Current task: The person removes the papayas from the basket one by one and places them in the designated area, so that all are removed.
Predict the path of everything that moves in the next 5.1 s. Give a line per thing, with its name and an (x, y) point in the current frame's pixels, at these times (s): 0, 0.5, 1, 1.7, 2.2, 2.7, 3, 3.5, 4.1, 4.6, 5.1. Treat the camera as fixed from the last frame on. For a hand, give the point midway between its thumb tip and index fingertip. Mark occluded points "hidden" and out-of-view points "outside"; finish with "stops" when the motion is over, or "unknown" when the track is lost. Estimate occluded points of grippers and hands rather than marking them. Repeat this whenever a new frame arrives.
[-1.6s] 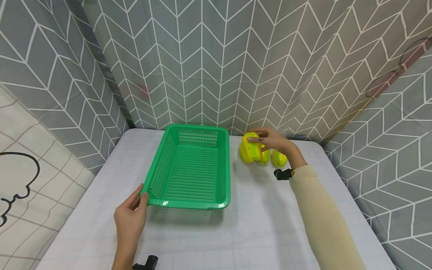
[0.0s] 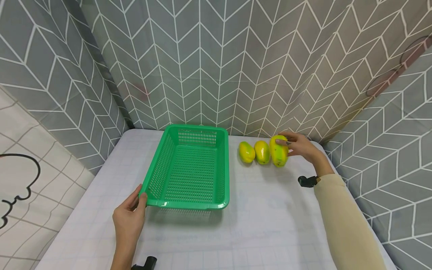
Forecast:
yellow-green papaya: (279, 151) (288, 152) (294, 155) (298, 156) (300, 159) (298, 161) stops
right hand: (278, 139) (289, 141) (295, 145) (301, 146) (302, 149) (301, 150) (301, 151) (300, 152) (303, 152) (307, 151) (307, 150)

